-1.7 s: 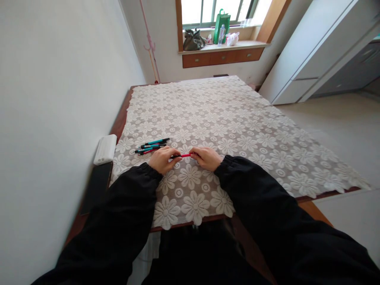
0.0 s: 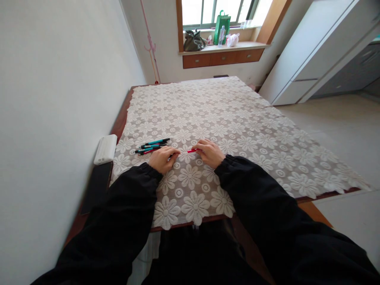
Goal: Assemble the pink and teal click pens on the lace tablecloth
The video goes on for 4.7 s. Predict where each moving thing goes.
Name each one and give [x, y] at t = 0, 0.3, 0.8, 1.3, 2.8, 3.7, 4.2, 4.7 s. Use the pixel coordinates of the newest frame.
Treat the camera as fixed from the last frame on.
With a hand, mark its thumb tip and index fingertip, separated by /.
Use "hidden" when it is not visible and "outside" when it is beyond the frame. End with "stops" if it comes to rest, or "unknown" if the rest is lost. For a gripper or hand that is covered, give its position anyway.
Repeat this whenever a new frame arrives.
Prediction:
pink click pen barrel: [194, 150] [196, 149] [202, 145] stops
left hand: [178, 154]/[180, 155] [177, 153]/[179, 153] [179, 156]/[181, 156] [182, 158]/[184, 158] [182, 160]/[184, 158] [183, 162]/[186, 160] [183, 161]/[182, 162] [183, 161]/[183, 162]
right hand: [196, 150]/[191, 151] [199, 148]/[194, 150] [204, 145]/[200, 145] [190, 159]/[189, 158] [198, 160]/[185, 159] [192, 159]/[185, 160] stops

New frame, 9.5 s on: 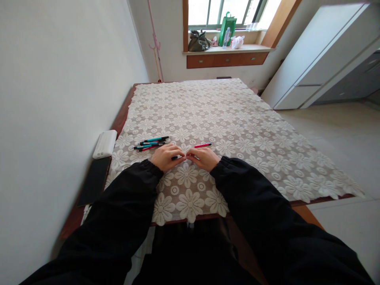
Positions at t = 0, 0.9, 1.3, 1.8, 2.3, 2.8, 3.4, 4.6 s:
black pen grip section: [176, 158] [177, 153] [178, 153] [180, 153] [180, 152] [179, 151] [181, 152] [182, 154]
left hand: [185, 158]/[184, 158] [177, 154]/[183, 154] [179, 154]/[184, 154] [181, 153]/[185, 153] [179, 152]/[186, 152] [179, 152]/[185, 151] [182, 155]/[185, 152] [182, 156]/[186, 154]

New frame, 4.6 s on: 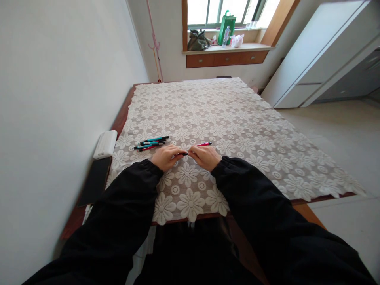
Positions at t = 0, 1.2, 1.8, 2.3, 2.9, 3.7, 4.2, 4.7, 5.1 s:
pink click pen barrel: [204, 144] [204, 144] [204, 144] [204, 144] [199, 146] [196, 146] [193, 151] stops
right hand: [188, 153]/[189, 155] [188, 153]/[195, 159] [187, 152]/[191, 156] [197, 149]/[191, 135] [196, 148]/[193, 148] [192, 147]/[190, 148] [192, 153]/[188, 152] stops

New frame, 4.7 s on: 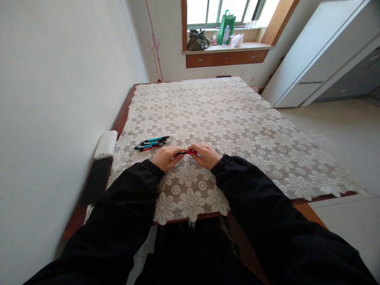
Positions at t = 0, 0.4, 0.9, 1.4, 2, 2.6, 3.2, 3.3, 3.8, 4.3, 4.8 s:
left hand: [183, 155]/[187, 151] [183, 155]/[186, 152] [184, 156]/[186, 153] [183, 155]/[186, 152] [183, 155]/[186, 152] [183, 153]/[183, 150] [183, 152]/[181, 152] [182, 151]/[181, 151] [182, 151]/[181, 153] [179, 149]/[176, 156] [178, 146]/[177, 151]

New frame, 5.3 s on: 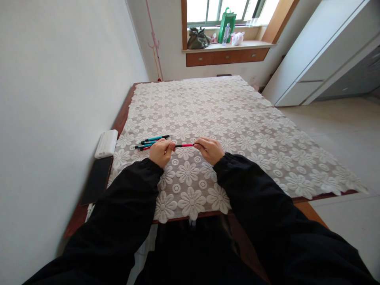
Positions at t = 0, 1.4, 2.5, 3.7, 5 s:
pink click pen barrel: [189, 145] [217, 141] [220, 134] stops
black pen grip section: [179, 146] [209, 141] [213, 135] stops
teal click pen: [152, 142] [152, 142] [152, 142] [160, 142] [191, 147]
left hand: [174, 143]/[174, 153] [171, 147]/[172, 137] [169, 147]/[170, 136] [171, 139]/[170, 137] [181, 153]/[178, 151]
right hand: [193, 144]/[193, 147] [216, 141]/[212, 141] [219, 136]/[215, 135] [211, 133]/[207, 130] [202, 143]/[198, 145]

